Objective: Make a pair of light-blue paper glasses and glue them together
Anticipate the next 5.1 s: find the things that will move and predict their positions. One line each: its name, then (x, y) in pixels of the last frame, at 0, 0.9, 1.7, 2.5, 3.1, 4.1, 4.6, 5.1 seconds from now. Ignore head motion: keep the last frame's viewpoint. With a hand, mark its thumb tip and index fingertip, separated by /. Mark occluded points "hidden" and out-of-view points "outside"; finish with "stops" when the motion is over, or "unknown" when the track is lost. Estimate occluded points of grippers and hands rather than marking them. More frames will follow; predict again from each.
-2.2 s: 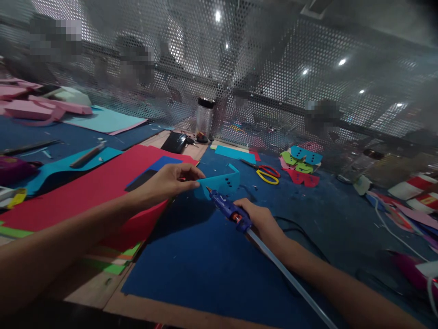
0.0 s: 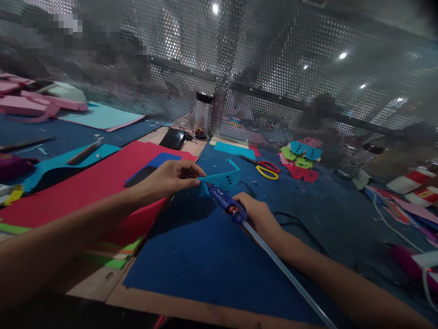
light-blue paper glasses: (219, 181) (218, 180) (211, 168) (195, 151) (198, 154) (198, 154) (206, 160) (216, 170)
blue hot glue gun: (228, 204) (228, 204) (243, 190) (250, 187) (251, 190) (251, 190) (251, 189) (242, 193)
left hand: (205, 183)/(204, 178) (203, 182)/(203, 178) (198, 172)/(198, 166) (184, 158)/(183, 153) (187, 159)/(187, 154) (187, 160)/(187, 155) (194, 166)/(194, 159) (203, 177)/(202, 169)
right hand: (236, 215)/(229, 208) (237, 216)/(231, 209) (234, 202)/(240, 202) (245, 201)/(249, 205) (247, 203)/(251, 209) (245, 203)/(252, 208) (243, 203)/(243, 203) (235, 207)/(239, 204)

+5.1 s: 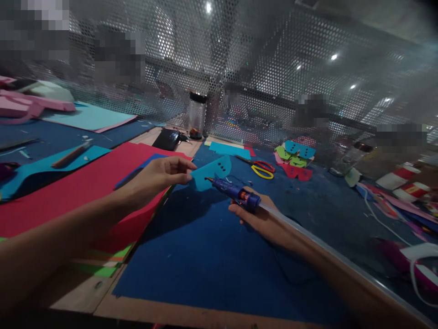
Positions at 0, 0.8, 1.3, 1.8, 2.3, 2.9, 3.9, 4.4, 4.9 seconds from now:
light-blue paper glasses: (211, 171) (214, 179) (215, 183) stops
blue hot glue gun: (237, 194) (231, 205) (228, 210) stops
left hand: (197, 178)/(196, 170) (199, 184)/(199, 175) stops
right hand: (230, 208)/(234, 205) (241, 215)/(230, 203) (242, 207)/(234, 206) (242, 207)/(234, 205) (242, 207)/(234, 205) (242, 210)/(232, 208) stops

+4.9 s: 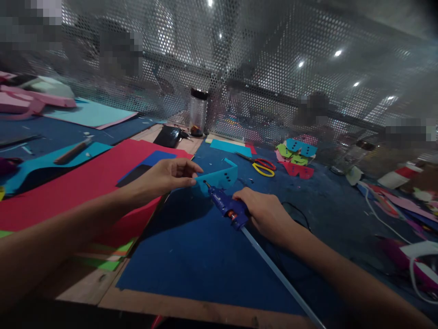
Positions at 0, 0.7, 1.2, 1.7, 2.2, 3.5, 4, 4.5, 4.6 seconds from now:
light-blue paper glasses: (216, 179) (216, 178) (216, 178) (215, 178) (216, 178) (213, 176) (194, 148) (178, 136) (179, 137)
blue hot glue gun: (229, 207) (229, 207) (229, 207) (229, 207) (229, 207) (236, 199) (249, 181) (237, 179) (236, 178)
left hand: (200, 183)/(201, 173) (200, 181)/(201, 173) (201, 182)/(201, 174) (200, 181)/(201, 173) (200, 181)/(201, 174) (198, 179)/(198, 171) (181, 155)/(180, 148) (165, 143)/(161, 139) (167, 145)/(162, 139)
right hand: (242, 209)/(233, 202) (242, 211)/(233, 203) (242, 212)/(234, 204) (241, 211)/(235, 205) (242, 210)/(237, 205) (243, 210)/(236, 200) (241, 194)/(247, 194) (234, 190)/(239, 195) (233, 189)/(238, 195)

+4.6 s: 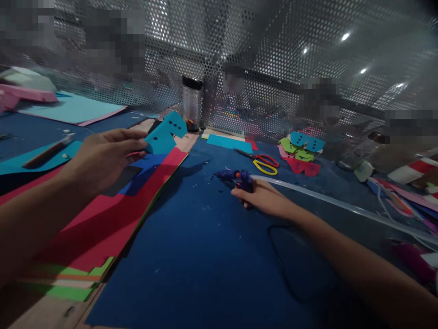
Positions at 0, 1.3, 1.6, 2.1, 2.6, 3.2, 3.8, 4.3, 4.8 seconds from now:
light-blue paper glasses: (166, 133) (194, 158) (204, 174) (209, 181) (210, 183) (211, 185) (210, 183) stops
blue hot glue gun: (235, 179) (240, 199) (235, 211) (230, 218) (229, 220) (227, 220) (230, 217) (229, 218) (225, 223)
left hand: (151, 143)/(147, 136) (177, 164)/(178, 155) (187, 177)/(187, 168) (191, 184)/(191, 174) stops
right hand: (231, 192)/(237, 197) (237, 212)/(239, 205) (243, 220)/(234, 210) (237, 217)/(233, 212) (238, 213)/(233, 212) (240, 212)/(233, 213) (238, 215)/(235, 211) (234, 216)/(234, 213) (235, 216)/(233, 215)

